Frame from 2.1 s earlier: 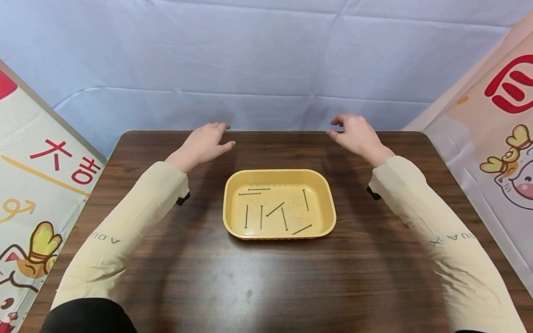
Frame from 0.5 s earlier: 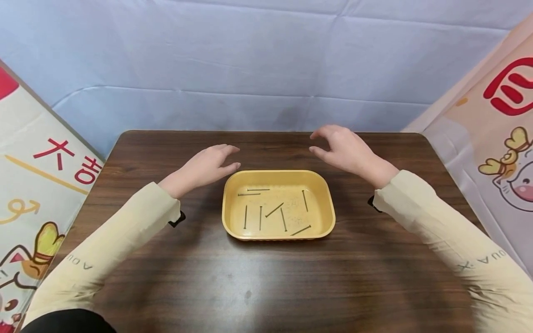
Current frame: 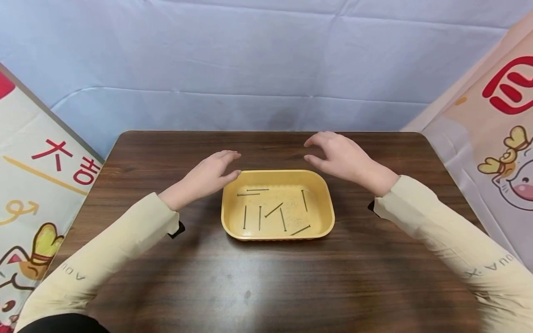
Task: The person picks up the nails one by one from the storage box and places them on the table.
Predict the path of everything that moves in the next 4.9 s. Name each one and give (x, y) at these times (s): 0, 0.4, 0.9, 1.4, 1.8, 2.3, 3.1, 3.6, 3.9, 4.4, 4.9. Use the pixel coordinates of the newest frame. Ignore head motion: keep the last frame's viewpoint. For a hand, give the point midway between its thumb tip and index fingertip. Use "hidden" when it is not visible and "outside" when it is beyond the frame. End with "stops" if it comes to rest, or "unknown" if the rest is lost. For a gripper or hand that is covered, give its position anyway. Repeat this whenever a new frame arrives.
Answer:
left hand: (247, 163) (247, 167) (243, 172) (244, 180) (244, 184) (242, 185) stops
right hand: (312, 152) (309, 161) (304, 170) (300, 180) (297, 186) (295, 190) (297, 196) (295, 202) (294, 205) (295, 211) (295, 213)

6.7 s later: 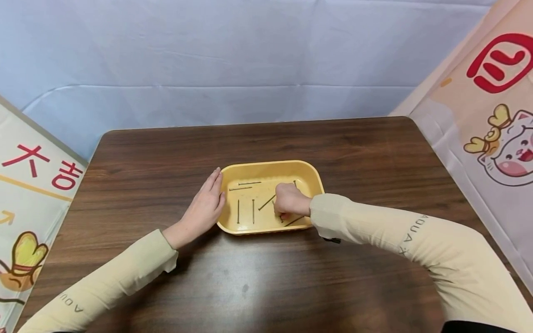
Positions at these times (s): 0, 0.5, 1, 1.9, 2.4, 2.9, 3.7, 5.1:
thin gray metal nail: (277, 213) (276, 208) (274, 204) (276, 190) (282, 182) (289, 176) (303, 168) (329, 162)
right hand: (288, 210) (288, 211) (289, 206) (290, 196) (291, 188) (294, 179) (308, 173) (334, 165)

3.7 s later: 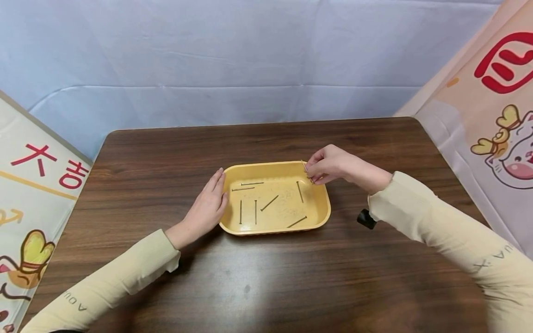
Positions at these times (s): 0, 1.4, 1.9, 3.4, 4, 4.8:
thin gray metal nail: (306, 169) (332, 163) (339, 162) (341, 172) stops
right hand: (311, 174) (337, 166) (343, 166) (348, 174) (350, 176) (356, 169)

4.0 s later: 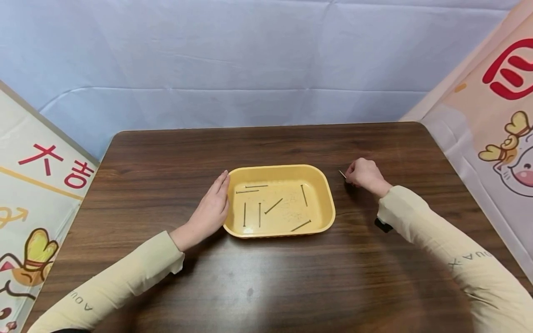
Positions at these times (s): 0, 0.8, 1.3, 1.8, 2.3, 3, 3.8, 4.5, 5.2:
right hand: (355, 180) (362, 173) (353, 164) (345, 161) (338, 160) (324, 158) (308, 159) (294, 164) (280, 176)

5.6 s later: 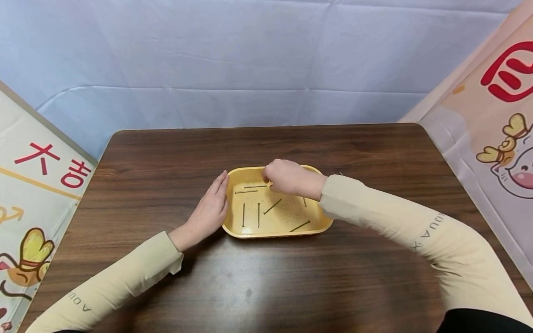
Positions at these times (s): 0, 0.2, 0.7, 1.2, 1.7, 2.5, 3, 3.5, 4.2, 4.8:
thin gray metal nail: (272, 206) (272, 206) (272, 206) (272, 206) (272, 206) (271, 207) (270, 206) (269, 198) (273, 186) (280, 180)
right hand: (275, 185) (275, 190) (279, 196) (280, 199) (279, 200) (278, 202) (278, 200) (278, 193) (285, 182) (289, 180)

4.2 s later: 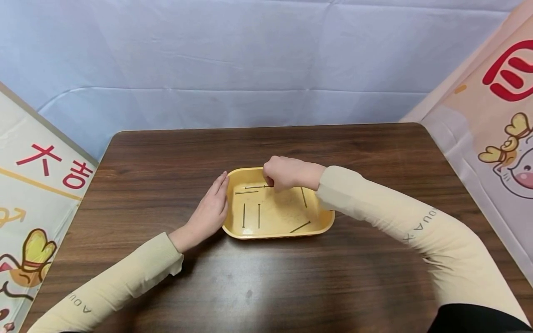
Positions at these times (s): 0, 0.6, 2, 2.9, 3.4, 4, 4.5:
thin gray metal nail: (273, 187) (280, 180) (303, 167) (323, 164) (335, 163) (347, 162) (354, 163)
right hand: (286, 183) (289, 180) (311, 167) (329, 163) (340, 163) (351, 162) (361, 162)

